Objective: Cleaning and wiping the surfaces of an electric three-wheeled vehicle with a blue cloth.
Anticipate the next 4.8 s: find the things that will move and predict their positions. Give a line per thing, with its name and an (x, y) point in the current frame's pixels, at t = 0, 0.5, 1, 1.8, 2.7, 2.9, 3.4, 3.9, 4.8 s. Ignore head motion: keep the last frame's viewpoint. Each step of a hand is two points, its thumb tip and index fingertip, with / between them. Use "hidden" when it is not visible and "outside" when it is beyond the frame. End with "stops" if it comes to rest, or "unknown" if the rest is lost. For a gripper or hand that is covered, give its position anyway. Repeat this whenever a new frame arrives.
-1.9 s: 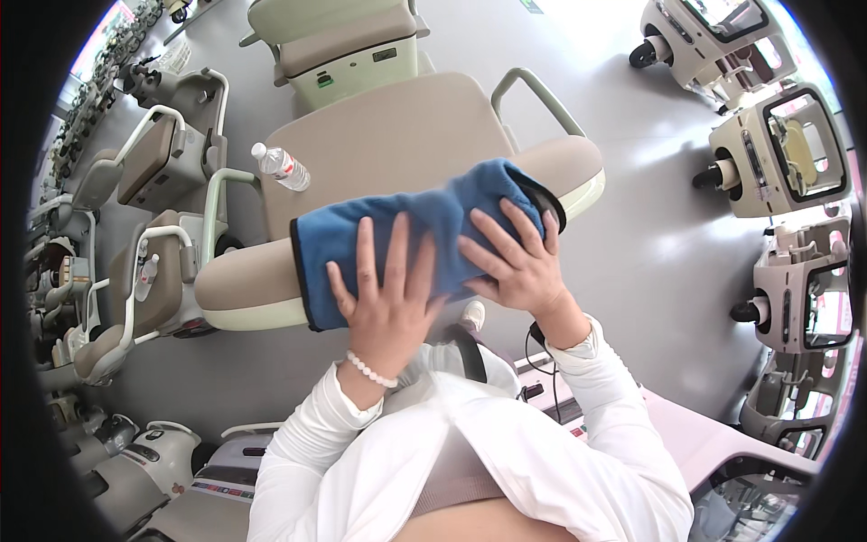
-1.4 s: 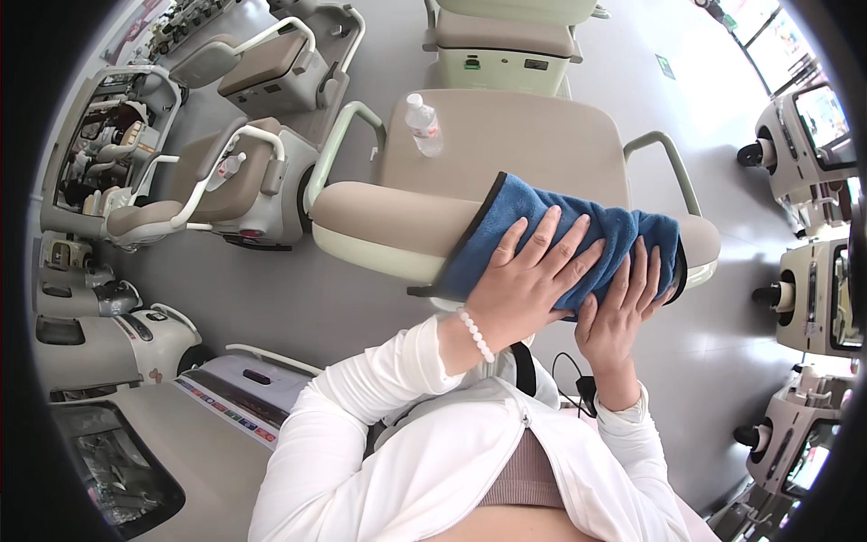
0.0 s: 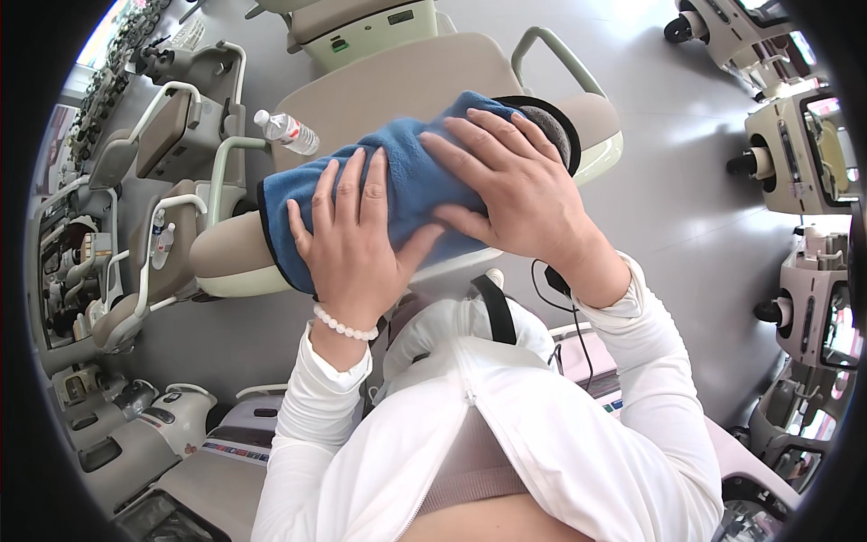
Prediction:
blue cloth with black trim: (409, 183) (431, 187) (512, 161) (509, 178) (576, 160) (564, 157) (566, 149) (545, 112) (553, 129)
left hand: (433, 226)/(378, 158) (448, 230)/(393, 172) (543, 205)/(483, 154) (533, 232)/(506, 201) (594, 192)/(574, 180) (593, 187)/(565, 169) (591, 169)/(573, 158) (566, 125)/(547, 119) (575, 140)/(557, 138)
right hand: (443, 212)/(437, 138) (481, 203)/(480, 144) (558, 188)/(548, 128) (564, 227)/(536, 145) (624, 158)/(599, 141) (607, 165)/(573, 146) (600, 162)/(573, 140) (564, 112)/(541, 101) (547, 115)/(545, 115)

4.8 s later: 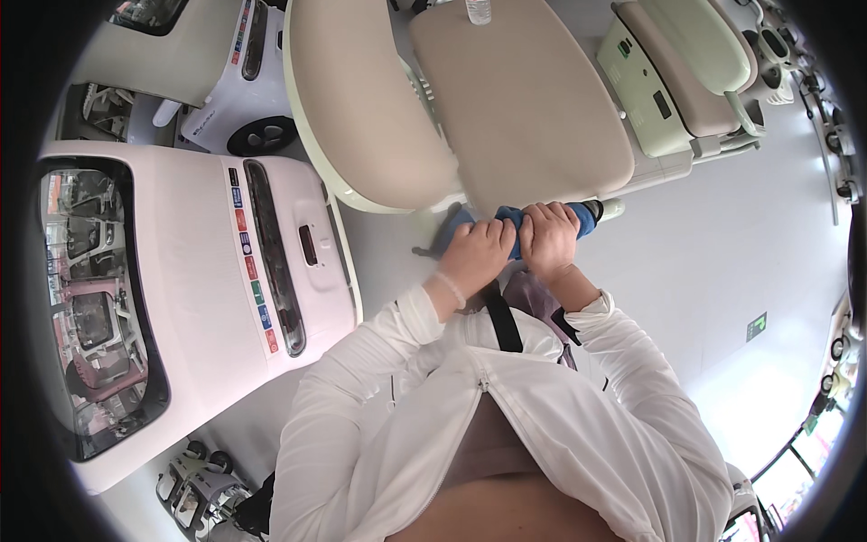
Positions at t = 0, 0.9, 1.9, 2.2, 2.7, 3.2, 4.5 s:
blue cloth with black trim: (512, 226) (566, 209) (563, 231) (509, 243) (483, 241) (567, 223) (542, 220)
left hand: (504, 254)/(502, 231) (557, 233)/(565, 208) (574, 246)/(556, 219) (500, 274)/(491, 237) (481, 272)/(474, 248) (600, 236)/(600, 211) (543, 245)/(548, 217)
right hand: (527, 218)/(529, 218) (580, 226)/(580, 198) (579, 211)/(576, 217) (522, 241)/(532, 234) (507, 260)/(507, 238) (603, 226)/(599, 209) (573, 235)/(562, 211)

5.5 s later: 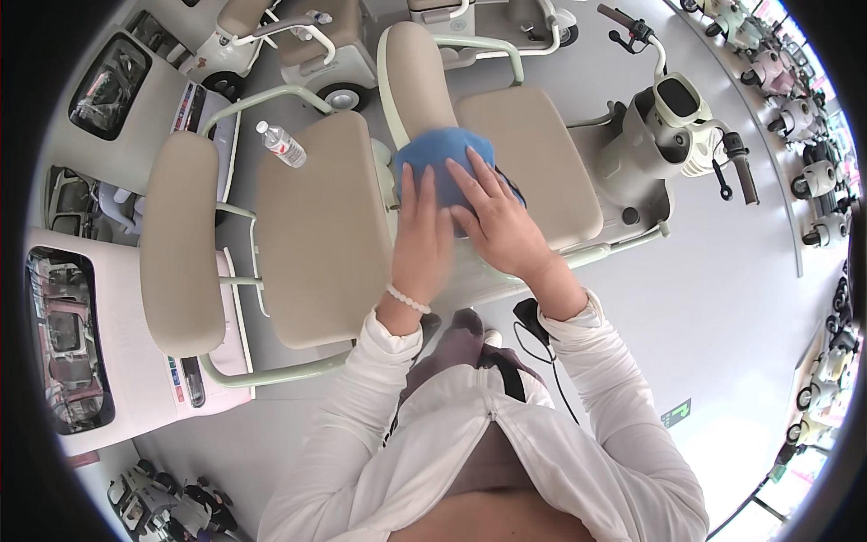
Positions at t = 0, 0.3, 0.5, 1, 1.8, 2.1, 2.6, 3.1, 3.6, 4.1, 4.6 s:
blue cloth with black trim: (444, 165) (450, 179) (443, 180) (448, 179) (422, 128) (447, 189) (471, 232) (507, 263) (482, 261) (551, 254) (521, 261)
left hand: (439, 211)/(427, 170) (439, 184)/(426, 146) (446, 199)/(415, 156) (421, 170)/(401, 156) (421, 159)/(404, 150) (451, 226)/(433, 220) (456, 248)/(455, 248) (499, 281)/(495, 280) (480, 274)/(461, 260) (582, 271)/(586, 236) (511, 290)/(520, 263)
right hand: (459, 210)/(454, 163) (452, 186)/(441, 145) (454, 190)/(457, 144) (460, 160)/(473, 150) (429, 154)/(440, 137) (464, 221)/(475, 203) (473, 268)/(481, 248) (520, 289)/(522, 272) (492, 291)/(499, 272) (591, 239)/(581, 237) (538, 277)/(537, 250)

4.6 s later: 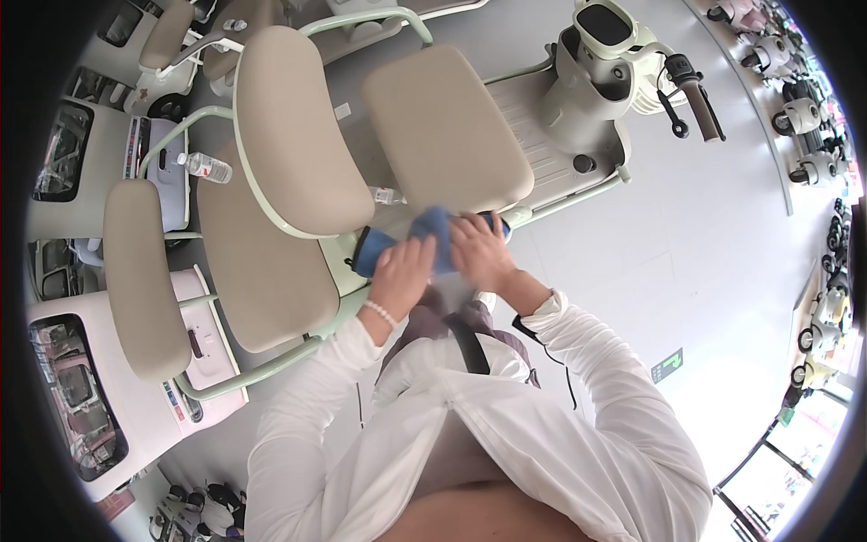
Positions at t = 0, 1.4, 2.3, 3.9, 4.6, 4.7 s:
blue cloth with black trim: (431, 237) (436, 237) (445, 242) (458, 242) stops
left hand: (425, 269)/(427, 240) (435, 263)/(427, 243) (457, 237)/(454, 227) (458, 242)/(460, 225) (454, 240)/(454, 233) (447, 244)/(447, 237)
right hand: (453, 250)/(449, 221) (472, 255)/(449, 209) (467, 248)/(454, 211) (478, 250)/(462, 214) (477, 245)/(464, 213) (468, 249)/(457, 215)

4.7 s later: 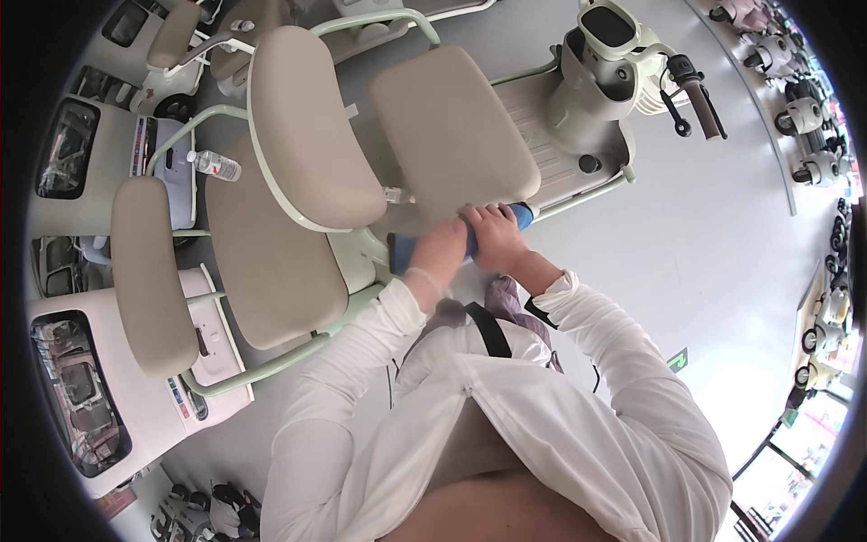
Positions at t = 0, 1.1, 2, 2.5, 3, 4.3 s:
blue cloth with black trim: (465, 237) (466, 241) (449, 240) (417, 247) (456, 244) (395, 251)
left hand: (455, 241)/(455, 234) (510, 223)/(508, 215) (439, 249)/(439, 237) (408, 258)/(411, 248) (483, 235)/(483, 225) (382, 265)/(387, 248)
right hand: (476, 246)/(465, 213) (499, 233)/(501, 208) (471, 249)/(461, 218) (436, 264)/(422, 235) (499, 238)/(491, 209) (401, 279)/(392, 215)

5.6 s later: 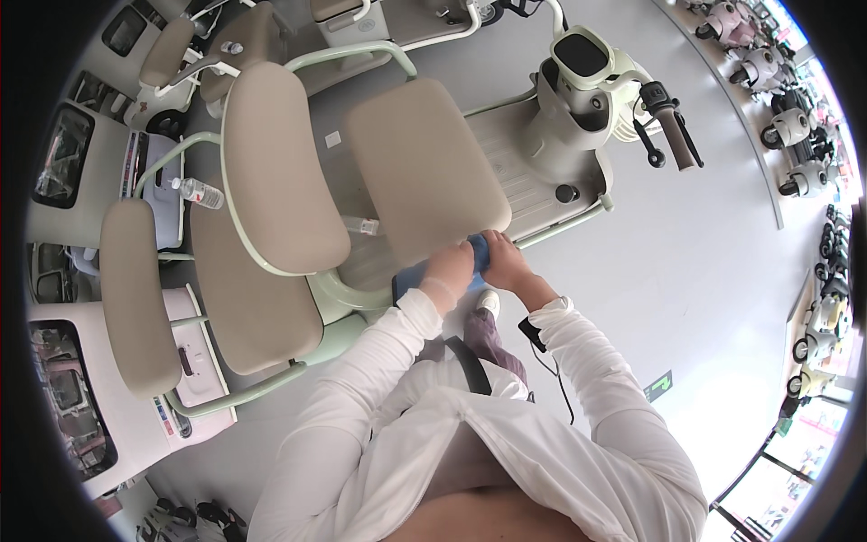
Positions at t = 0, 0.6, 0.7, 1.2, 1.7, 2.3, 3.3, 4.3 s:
blue cloth with black trim: (454, 264) (391, 276) (383, 283) (419, 284) (439, 279) (448, 265) (586, 227) (634, 128)
left hand: (468, 269)/(463, 255) (398, 301)/(395, 284) (377, 304)/(381, 287) (429, 287)/(429, 270) (483, 261)/(480, 251) (453, 277)/(445, 260) (554, 222)/(574, 185) (647, 146)/(641, 141)
right hand: (476, 268)/(482, 236) (417, 301)/(410, 262) (407, 306)/(395, 266) (456, 284)/(445, 253) (482, 269)/(481, 243) (481, 266)/(472, 245) (623, 221)/(607, 188) (656, 137)/(660, 117)

